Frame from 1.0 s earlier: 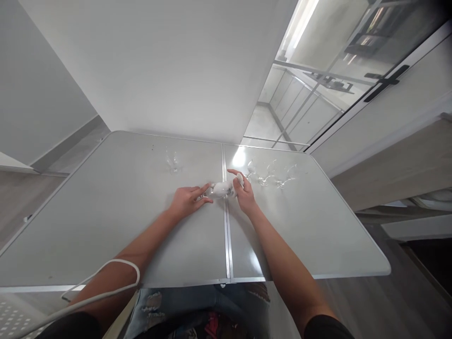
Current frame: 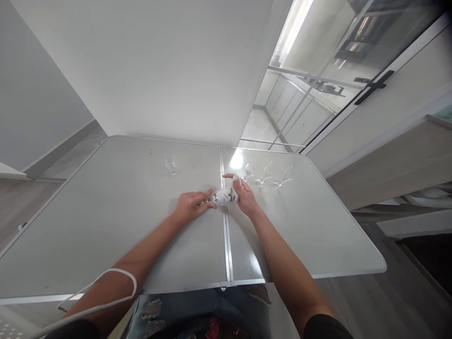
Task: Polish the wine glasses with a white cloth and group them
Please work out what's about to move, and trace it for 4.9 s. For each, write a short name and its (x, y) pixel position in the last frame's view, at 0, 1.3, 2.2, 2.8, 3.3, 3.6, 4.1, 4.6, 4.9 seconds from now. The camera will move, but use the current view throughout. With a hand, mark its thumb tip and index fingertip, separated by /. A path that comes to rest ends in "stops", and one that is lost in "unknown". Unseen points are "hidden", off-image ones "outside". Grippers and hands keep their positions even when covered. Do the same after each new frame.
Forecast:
white cloth: (227, 194) (222, 193) (229, 195) (228, 198) (241, 180) (222, 183) (228, 206) (218, 193) (221, 177)
clear wine glass: (219, 197) (215, 194) (218, 195) (216, 199) (210, 189) (212, 194) (220, 209) (214, 189) (216, 191)
left hand: (214, 205)/(213, 191) (211, 202)/(211, 188) (213, 202)/(214, 191) (214, 201)/(215, 194) (208, 192)/(209, 185) (209, 200)/(210, 187) (214, 209)/(213, 208) (215, 196)/(208, 198) (214, 200)/(211, 199)
right hand: (236, 178)/(224, 176) (231, 180)/(223, 173) (233, 179)/(226, 181) (224, 206)/(218, 193) (242, 178)/(243, 172) (219, 196)/(215, 183) (218, 197)/(216, 201) (218, 188)/(217, 175) (213, 196)/(208, 183)

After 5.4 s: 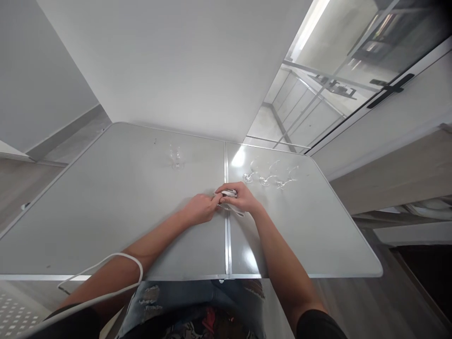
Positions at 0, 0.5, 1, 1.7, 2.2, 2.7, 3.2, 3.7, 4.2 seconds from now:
white cloth: (231, 200) (228, 184) (212, 190) (214, 199) (217, 200) (215, 197) (213, 194) (216, 190) (229, 178)
clear wine glass: (225, 201) (226, 188) (212, 179) (205, 185) (208, 185) (209, 185) (207, 184) (206, 182) (204, 179)
left hand: (217, 205)/(219, 201) (221, 197)/(217, 186) (214, 184)/(204, 183) (206, 181)/(203, 174) (210, 190)/(207, 169) (206, 183)/(210, 173) (206, 184)/(207, 172) (211, 190)/(204, 171) (208, 188)/(196, 169)
right hand: (219, 197)/(217, 193) (242, 171)/(227, 171) (214, 188)/(210, 178) (220, 192)/(209, 195) (216, 195)/(214, 194) unknown

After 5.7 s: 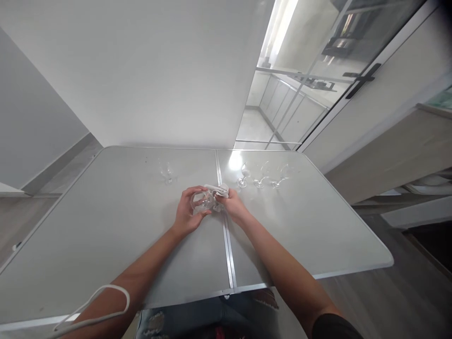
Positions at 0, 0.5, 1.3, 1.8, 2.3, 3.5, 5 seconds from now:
white cloth: (218, 193) (215, 196) (216, 203) (213, 202) (270, 201) (249, 211) (207, 199)
clear wine glass: (205, 201) (199, 199) (200, 195) (207, 199) (275, 190) (281, 192) (281, 192)
clear wine glass: (167, 172) (167, 172) (167, 172) (167, 172) (167, 172) (163, 179) (201, 202)
left hand: (211, 213)/(199, 192) (209, 209)/(194, 190) (206, 201)/(191, 184) (213, 210)/(202, 187) (155, 181)/(136, 178) (172, 181)/(166, 173) (198, 212)/(201, 207)
right hand: (213, 195)/(213, 195) (209, 197)/(210, 198) (213, 206)/(209, 205) (207, 209)/(209, 206) (263, 195)/(262, 195) (258, 209)/(251, 204) (210, 208)/(204, 185)

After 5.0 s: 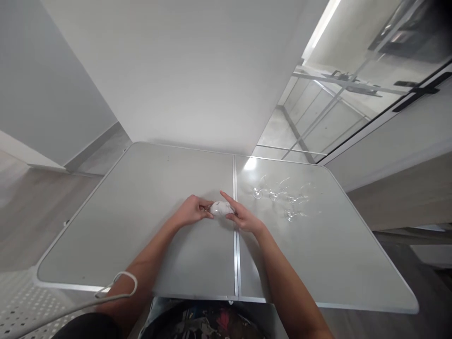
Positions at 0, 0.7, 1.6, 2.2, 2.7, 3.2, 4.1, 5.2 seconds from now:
white cloth: (222, 208) (232, 207) (242, 207) (242, 206) (242, 204) (241, 202) (237, 196) (225, 210)
clear wine glass: (216, 209) (227, 209) (234, 214) (235, 216) (233, 214) (232, 209) (228, 202) (227, 217)
left hand: (213, 218)/(215, 212) (223, 215)/(223, 207) (228, 216)/(229, 228) (230, 218)/(229, 230) (233, 222)/(228, 228) (232, 219)/(224, 222) (229, 213)/(224, 218) (230, 220)/(222, 224)
right hand: (225, 217)/(221, 193) (237, 195)/(231, 186) (249, 196)/(238, 186) unknown

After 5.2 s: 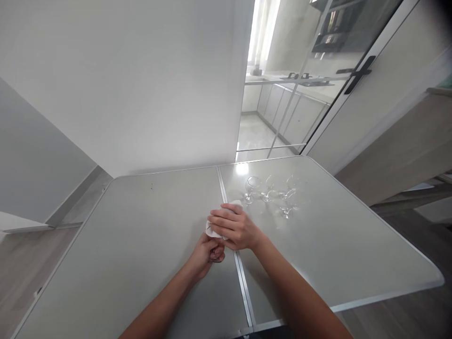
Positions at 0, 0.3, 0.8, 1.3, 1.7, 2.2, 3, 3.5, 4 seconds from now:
white cloth: (214, 227) (211, 228) (225, 213) (204, 219) (209, 227) (208, 222) (210, 232) (217, 210) (218, 217)
clear wine glass: (218, 234) (216, 233) (219, 221) (199, 216) (205, 216) (199, 220) (202, 222) (198, 222) (205, 231)
left hand: (223, 236)/(217, 243) (223, 238)/(216, 245) (221, 230)/(221, 235) (189, 221)/(193, 208) (196, 218)/(203, 208) (201, 221)/(198, 211) (195, 219)/(204, 210) (206, 234)/(187, 216) (214, 242)/(197, 222)
right hand: (217, 238)/(208, 235) (209, 239)/(202, 236) (230, 200)/(218, 204) (201, 228)/(195, 214) (203, 226)/(204, 228) (207, 229)/(208, 227) (208, 227)/(209, 235) (220, 205)/(215, 206) (213, 214)/(216, 219)

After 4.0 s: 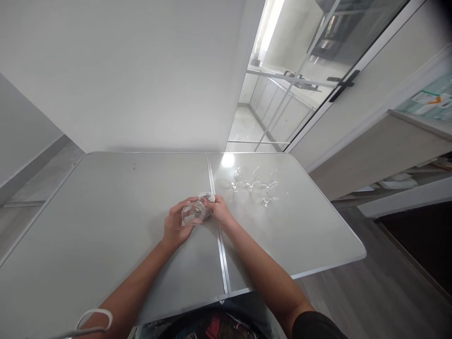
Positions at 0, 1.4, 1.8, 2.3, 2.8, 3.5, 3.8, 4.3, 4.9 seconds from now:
white cloth: (206, 202) (200, 210) (200, 207) (201, 207) (214, 201) (201, 214) (205, 207) (247, 202) (249, 201)
clear wine glass: (193, 214) (185, 208) (184, 208) (184, 208) (181, 204) (191, 212) (202, 203) (247, 194) (252, 191)
left hand: (201, 223)/(186, 204) (196, 215)/(177, 198) (196, 215)/(175, 199) (196, 216)/(176, 199) (190, 209)/(168, 195) (201, 217)/(189, 199) (203, 218)/(193, 196) (203, 212)/(189, 222) (207, 217)/(194, 222)
right hand: (202, 198)/(203, 203) (194, 204)/(195, 208) (196, 203)/(198, 209) (197, 203)/(200, 210) (206, 195)/(206, 204) (196, 217)/(192, 211) (199, 207)/(201, 204) (241, 203)/(240, 206) (249, 199)/(247, 201)

